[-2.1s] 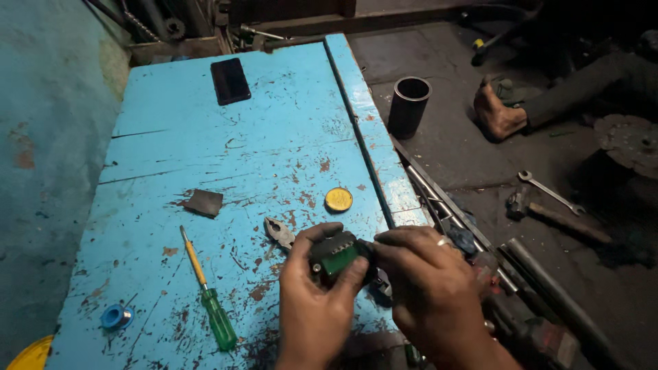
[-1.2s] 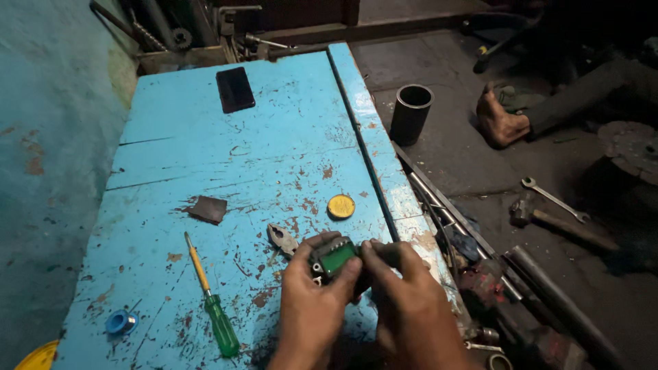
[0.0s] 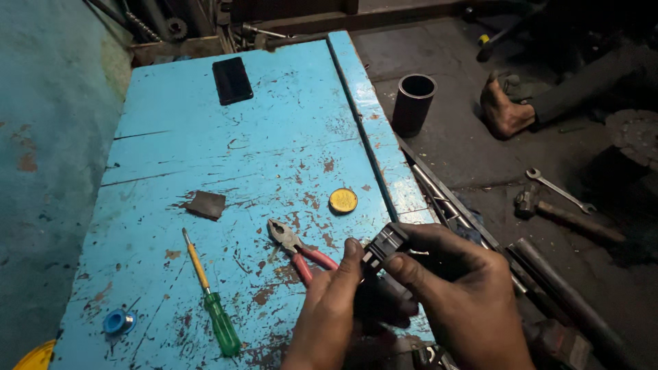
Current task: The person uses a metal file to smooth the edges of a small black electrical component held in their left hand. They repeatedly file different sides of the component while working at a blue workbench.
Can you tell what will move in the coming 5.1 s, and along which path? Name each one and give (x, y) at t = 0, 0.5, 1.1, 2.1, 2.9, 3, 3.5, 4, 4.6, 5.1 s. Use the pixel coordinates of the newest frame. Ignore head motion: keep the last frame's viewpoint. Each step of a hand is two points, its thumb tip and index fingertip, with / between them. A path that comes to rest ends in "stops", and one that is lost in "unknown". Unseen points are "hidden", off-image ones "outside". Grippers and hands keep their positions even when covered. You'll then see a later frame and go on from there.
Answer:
black and green electrical module: (378, 263) (385, 276) (395, 285) (394, 284) (365, 261) (365, 261) (346, 263) (355, 267) (360, 261) (265, 216)
left hand: (349, 241)/(393, 274) (367, 267)/(363, 256) (435, 334)/(375, 239) (432, 325)/(371, 239) (321, 247)/(351, 228) (330, 252)/(351, 229) (351, 260)/(352, 248) (362, 265)/(364, 259) (364, 267)/(362, 255) (279, 225)/(271, 215)
right hand: (393, 263)/(395, 234) (408, 248)/(391, 242) (404, 252)/(380, 261) (404, 248)/(381, 258) (398, 257)/(400, 244) (396, 260)/(398, 243) (394, 273)/(388, 253) (404, 277)/(400, 264) (394, 279)/(398, 257) (385, 273)/(392, 243)

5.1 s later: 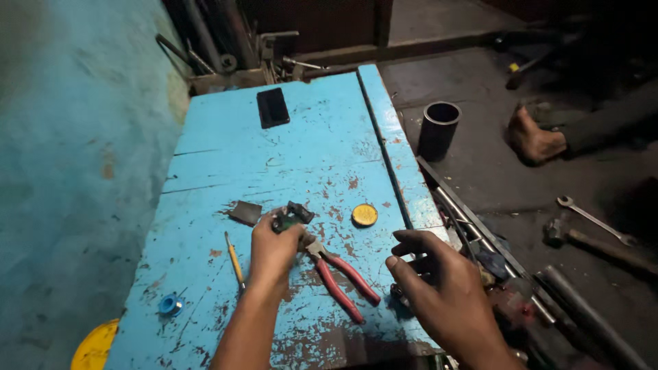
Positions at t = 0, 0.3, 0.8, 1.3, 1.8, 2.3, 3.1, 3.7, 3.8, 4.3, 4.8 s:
black and green electrical module: (292, 217) (282, 212) (293, 197) stops
small black component with metal tab: (401, 296) (401, 296) (401, 296) (420, 260) (431, 266) (434, 270) (440, 283) (440, 284) (440, 283) (444, 288) (441, 289)
flat metal file: hidden hidden (452, 281) (452, 281) (476, 284) (490, 278) (468, 303) (468, 303) (472, 309) (470, 321) (481, 335)
left hand: (303, 224)/(298, 215) (293, 213)/(277, 211) (341, 222)/(322, 204) (431, 288)/(427, 253) (438, 282)/(425, 249) (439, 291)/(433, 261) (444, 302)/(439, 274) (445, 303)/(437, 274) (443, 302)/(436, 273) (445, 307)/(441, 278) (443, 307)/(439, 276)
right hand: (390, 260)/(398, 238) (424, 269)/(434, 245) (488, 283)/(489, 263) (453, 288)/(477, 257) (477, 299)/(488, 267) (490, 292)/(501, 279) (471, 317)/(466, 282) (468, 312)/(466, 283) (470, 319)/(466, 288) (470, 333)/(471, 299) (476, 335)/(475, 301)

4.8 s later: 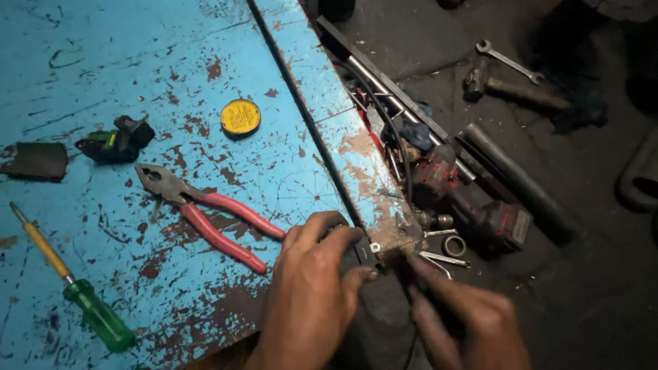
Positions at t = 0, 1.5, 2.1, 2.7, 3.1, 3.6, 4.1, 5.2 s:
flat metal file: (416, 288) (408, 261) (402, 265) (411, 263) (409, 269) (410, 261) (414, 273) (402, 272)
right hand: (411, 291)/(407, 249) (402, 279)/(399, 233) (403, 287)/(396, 239) (409, 278)/(402, 230) (408, 282)/(405, 235) (407, 281)/(402, 226) (408, 295)/(408, 246) (403, 300)/(398, 240)

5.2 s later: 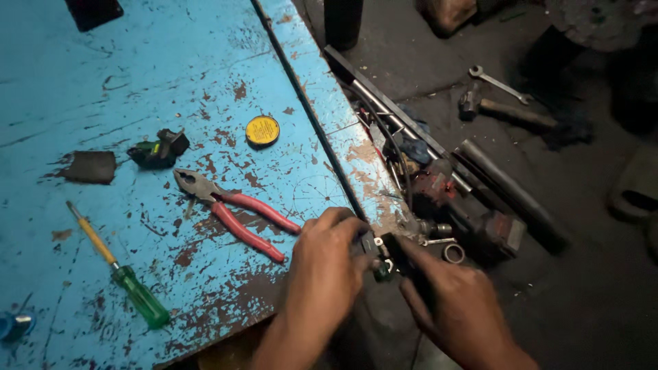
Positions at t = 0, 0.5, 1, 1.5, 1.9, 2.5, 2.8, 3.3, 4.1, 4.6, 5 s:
small black component with metal tab: (368, 245) (364, 250) (350, 251) (346, 240) (353, 239) (364, 239) (365, 240) (366, 238) (368, 239) (368, 237) (360, 238)
flat metal file: (404, 262) (420, 277) (480, 308) (474, 270) (448, 232) (414, 241) (408, 240) (393, 237) (396, 243) (395, 232) (379, 223)
left hand: (370, 261)/(364, 228) (369, 264)/(357, 234) (351, 256)/(343, 238) (358, 256)/(345, 229) (369, 260)/(354, 220) (376, 261)/(360, 223) stops
right hand: (405, 287)/(400, 232) (411, 297)/(415, 243) (464, 329)/(504, 288) (479, 312)/(484, 251) (439, 259)/(449, 218) (422, 258)/(411, 229) (427, 269)/(397, 217) (416, 271)/(388, 205) (430, 286)/(395, 221) (419, 281)/(396, 212) (406, 265)/(380, 206)

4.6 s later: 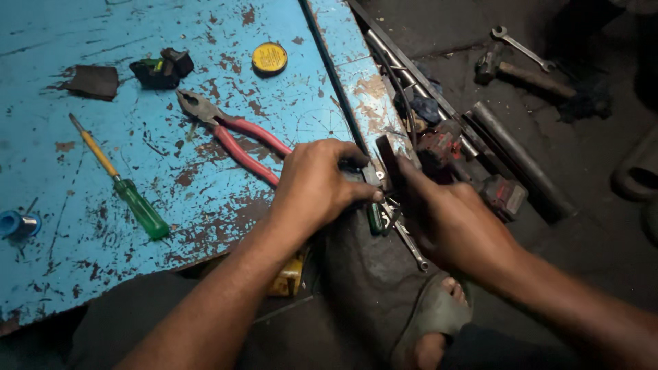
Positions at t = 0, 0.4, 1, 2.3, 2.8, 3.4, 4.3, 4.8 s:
flat metal file: (395, 172) (380, 163) (395, 186) (375, 159) (393, 189) (375, 162) (380, 167) (373, 158)
right hand: (414, 221)/(398, 152) (402, 205)/(383, 145) (423, 242)/(404, 170) (395, 199)/(384, 136) (440, 243)/(403, 172) (394, 203)/(382, 140) (399, 217)/(384, 146) (394, 209)/(385, 140)

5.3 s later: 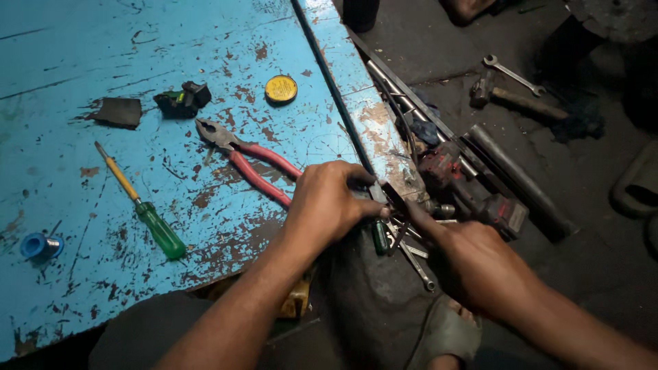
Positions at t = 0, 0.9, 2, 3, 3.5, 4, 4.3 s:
flat metal file: (403, 209) (390, 194) (383, 184) (393, 205) (385, 183) (420, 216) (385, 187)
left hand: (385, 212)/(369, 179) (381, 214)/(370, 180) (379, 209)/(372, 177) (378, 207)/(370, 175) (373, 216)/(373, 180) stops
right hand: (447, 263)/(411, 197) (428, 236)/(391, 173) (415, 229)/(392, 169) (425, 262)/(399, 189) (392, 226)/(391, 167) (427, 271)/(420, 200) (392, 228)/(392, 170)

